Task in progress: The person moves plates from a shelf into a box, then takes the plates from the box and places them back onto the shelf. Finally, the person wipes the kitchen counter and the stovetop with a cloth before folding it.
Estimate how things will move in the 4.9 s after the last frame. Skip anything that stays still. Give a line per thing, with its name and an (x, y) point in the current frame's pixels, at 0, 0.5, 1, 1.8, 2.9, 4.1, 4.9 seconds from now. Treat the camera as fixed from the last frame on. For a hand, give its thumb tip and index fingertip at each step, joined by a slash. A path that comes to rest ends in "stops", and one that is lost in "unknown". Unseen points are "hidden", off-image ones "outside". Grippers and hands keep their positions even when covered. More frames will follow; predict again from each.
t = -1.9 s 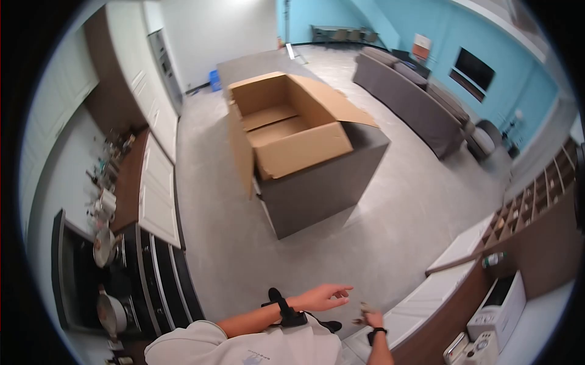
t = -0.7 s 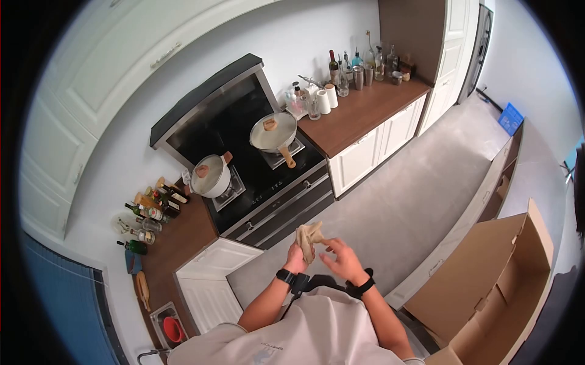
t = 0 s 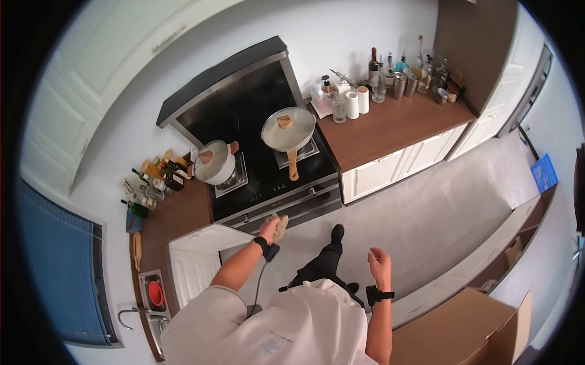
beige cleaning cloth: (280, 226) (256, 160) (264, 161) (298, 180) (425, 114) (392, 107) (493, 134)
left hand: (277, 217)/(277, 220) (259, 166)/(253, 155) (269, 171)/(267, 160) (302, 184)/(297, 176) (431, 123)/(431, 117) (398, 115)/(392, 108) (494, 134)/(493, 132)
right hand: (370, 252)/(371, 249) (373, 229)/(374, 229) (357, 196)/(356, 202) (382, 164)/(381, 168) (485, 150)/(482, 153) (493, 129)/(491, 132) (491, 135)/(488, 132)

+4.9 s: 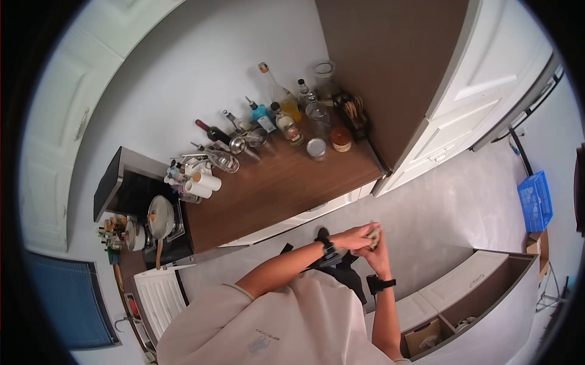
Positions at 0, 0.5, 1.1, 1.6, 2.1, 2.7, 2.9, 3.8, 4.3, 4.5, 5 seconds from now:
beige cleaning cloth: (373, 237) (340, 204) (259, 216) (192, 244) (188, 245) (176, 252) (171, 252) (136, 264) (124, 275) (121, 278) (122, 280)
left hand: (372, 240)/(381, 229) (253, 266)/(253, 261) (258, 344)/(260, 347) (252, 341)/(257, 339) (202, 329)/(208, 329) (189, 326)/(194, 326) (189, 327)/(192, 326) (174, 327)/(177, 326) (153, 321)/(157, 322) (148, 319)/(152, 320) (159, 321)/(162, 322)
right hand: (358, 248)/(372, 227) (338, 208)/(345, 195) (258, 224)/(257, 213) (194, 254)/(189, 247) (191, 255)/(184, 247) (179, 260)/(173, 252) (173, 259)/(168, 251) (140, 269)/(135, 266) (126, 278)/(123, 277) (123, 281)/(120, 281) (124, 283)/(122, 283)

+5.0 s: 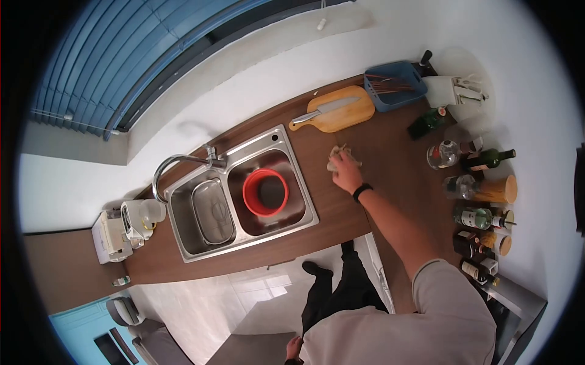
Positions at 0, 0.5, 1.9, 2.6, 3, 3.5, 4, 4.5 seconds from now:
beige cleaning cloth: (342, 158) (382, 244) (276, 239) (184, 267) (155, 254) (148, 276) (164, 246) (207, 293)
left hand: (299, 338)/(300, 337) (265, 269)/(265, 270) (305, 351)/(303, 349) (277, 344)/(279, 342) (245, 346)/(248, 345) (199, 340)/(203, 340) (193, 329)/(195, 329) (152, 276)/(152, 273)
right hand: (336, 171)/(333, 161) (378, 256)/(379, 243) (270, 248)/(267, 236) (190, 274)/(180, 267) (161, 261)/(154, 258) (154, 282)/(149, 281) (168, 256)/(163, 249) (205, 297)/(209, 292)

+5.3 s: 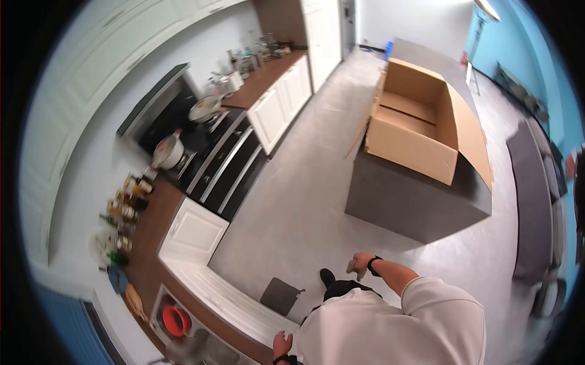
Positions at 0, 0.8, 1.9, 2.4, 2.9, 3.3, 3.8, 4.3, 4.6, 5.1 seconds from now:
beige cleaning cloth: (355, 266) (358, 163) (228, 165) (223, 116) (208, 108) (196, 115) (190, 110) (186, 126) (176, 156) (159, 206)
left hand: (290, 334)/(282, 331) (265, 279)/(265, 284) (225, 166)/(227, 162) (219, 110)/(220, 113) (203, 105)/(199, 111) (192, 116)/(185, 119) (183, 117)/(180, 116) (178, 131)/(175, 130) (167, 165)/(164, 164) (159, 220)/(151, 222)
right hand: (353, 268)/(353, 262) (355, 165)/(363, 159) (243, 138)/(244, 141) (224, 111)/(223, 119) (213, 104)/(216, 108) (204, 109)/(206, 110) (199, 109)/(200, 104) (201, 119)/(198, 115) (188, 145)/(182, 146) (170, 191)/(170, 191)

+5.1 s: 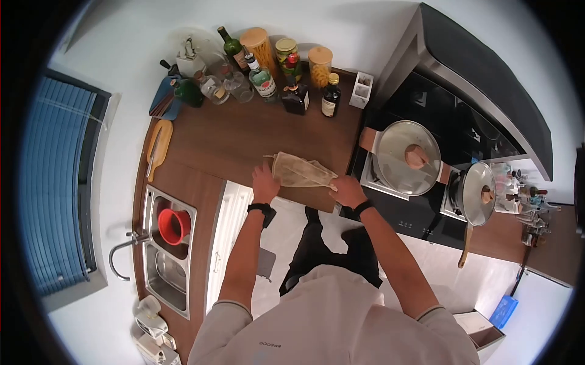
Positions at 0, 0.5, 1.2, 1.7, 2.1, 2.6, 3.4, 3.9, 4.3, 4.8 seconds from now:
beige cleaning cloth: (302, 172) (303, 173) (291, 151) (297, 129) (307, 169) (307, 158) (304, 153) (306, 154) (306, 156) (304, 168)
left hand: (278, 178)/(267, 162) (283, 165)/(284, 161) (256, 141)/(262, 132) (245, 153)/(255, 141) (276, 200)/(280, 196) (282, 152)/(280, 152) (275, 141)/(266, 134) (289, 173)/(288, 156) (277, 176)/(279, 172) (272, 179)/(274, 176)
right hand: (334, 190)/(334, 186) (327, 178)/(329, 175) (325, 156)/(326, 153) (339, 161)/(332, 150) (341, 204)/(338, 200) (335, 150)/(336, 148) (333, 151)/(338, 139) (325, 176)/(328, 158) (339, 179)/(337, 171) (336, 181)/(336, 176)

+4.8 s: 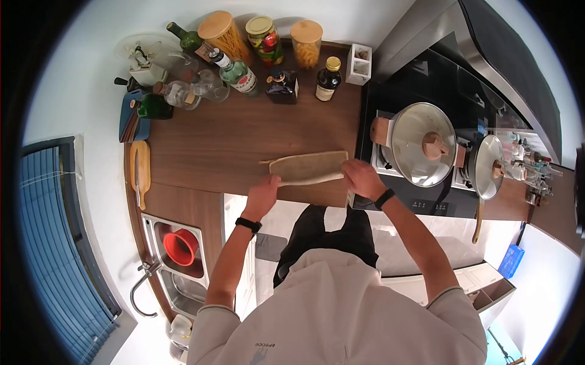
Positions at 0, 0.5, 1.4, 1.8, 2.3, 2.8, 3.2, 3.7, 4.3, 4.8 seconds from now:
beige cleaning cloth: (309, 168) (309, 164) (306, 164) (308, 164) (310, 161) (311, 156) (313, 156) (310, 156) (338, 191) (406, 227)
left hand: (275, 187)/(276, 183) (274, 158)/(273, 157) (284, 169)/(271, 150) (286, 183)/(286, 170) (281, 171)/(280, 166) (278, 157)/(279, 150) (278, 155)/(280, 143) (315, 163)/(314, 143) (329, 201)/(327, 199) (401, 231)/(396, 233)
right hand: (347, 178)/(346, 172) (342, 152)/(342, 150) (329, 177)/(335, 153) (344, 179)/(341, 168) (342, 166)/(345, 163) (340, 156)/(343, 153) (338, 148)/(351, 144) (324, 167)/(321, 156) (355, 193)/(356, 193) (427, 235)/(429, 225)

